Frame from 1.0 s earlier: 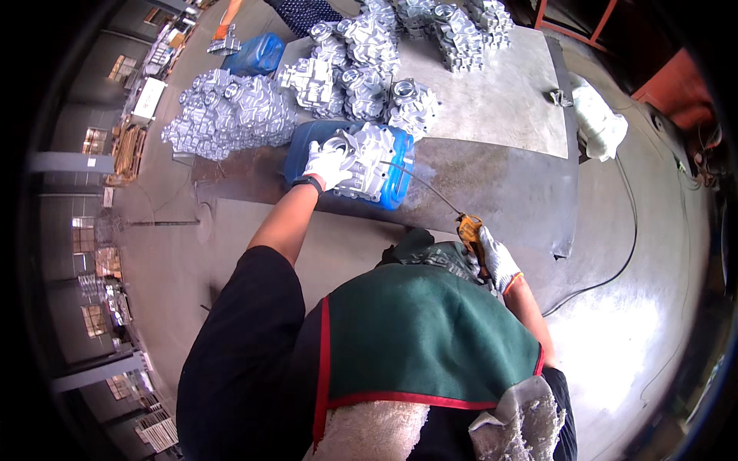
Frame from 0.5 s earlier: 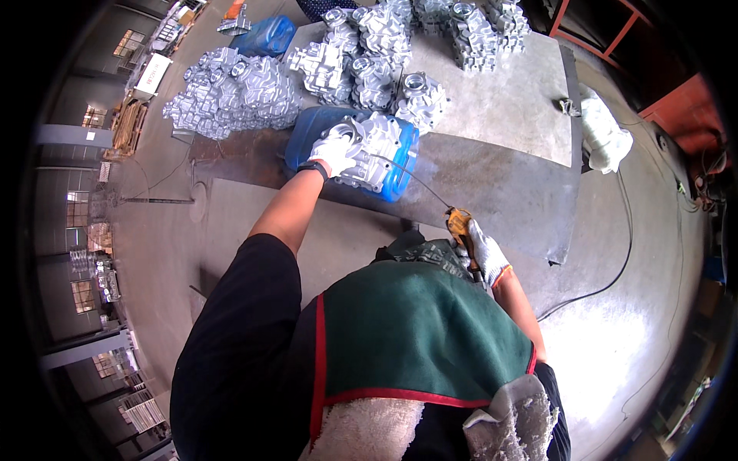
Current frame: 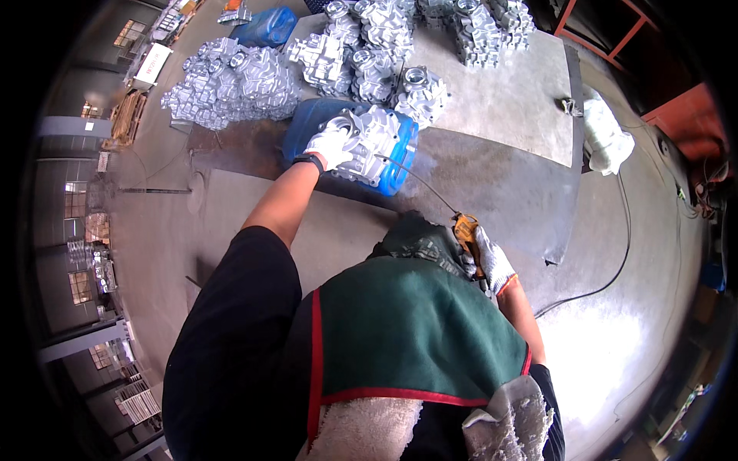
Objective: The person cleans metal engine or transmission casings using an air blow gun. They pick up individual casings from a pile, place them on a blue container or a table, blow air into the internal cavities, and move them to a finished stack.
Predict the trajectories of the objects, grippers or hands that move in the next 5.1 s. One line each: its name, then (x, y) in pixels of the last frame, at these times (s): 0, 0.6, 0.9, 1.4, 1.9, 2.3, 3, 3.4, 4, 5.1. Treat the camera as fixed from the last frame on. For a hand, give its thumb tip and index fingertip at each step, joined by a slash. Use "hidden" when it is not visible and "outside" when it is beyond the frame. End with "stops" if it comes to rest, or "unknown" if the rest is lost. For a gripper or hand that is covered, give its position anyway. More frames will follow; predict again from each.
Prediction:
yellow air blow gun: (466, 233) (458, 238) (453, 235) (453, 225) (449, 233) (464, 218) (449, 214) stops
right hand: (476, 226)/(459, 247) (469, 232)/(452, 247) (466, 227)/(451, 248) (466, 221)/(449, 243) (460, 227)/(447, 246) (474, 214)/(455, 224) (459, 209)/(442, 218) (458, 208)/(441, 220) (466, 210)/(453, 231) (461, 208)/(445, 225)

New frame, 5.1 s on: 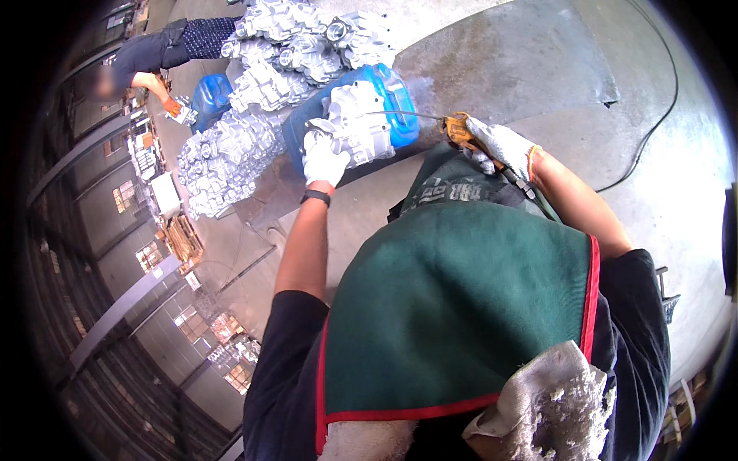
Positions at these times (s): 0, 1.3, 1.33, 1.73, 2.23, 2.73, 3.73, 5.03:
silver metal casing: (353, 124) (329, 138) (329, 137) (330, 133) (325, 136) (318, 145) (352, 131) (349, 129)
yellow air blow gun: (461, 131) (423, 136) (422, 136) (418, 137) (422, 135) (440, 144) (460, 149) (473, 142)
left hand: (340, 154)/(326, 137) (304, 172)/(296, 157) (304, 171)/(297, 156) (307, 165)/(301, 151) (302, 171)/(294, 155) (292, 181)/(286, 167) (336, 162)/(318, 148) (334, 157)/(321, 141)
right hand: (467, 120)/(465, 149) (428, 132)/(448, 162) (428, 131)/(449, 162) (424, 135)/(443, 164) (428, 133)/(444, 166) (451, 135)/(448, 168) (469, 140)/(461, 161) (481, 139)/(484, 171)

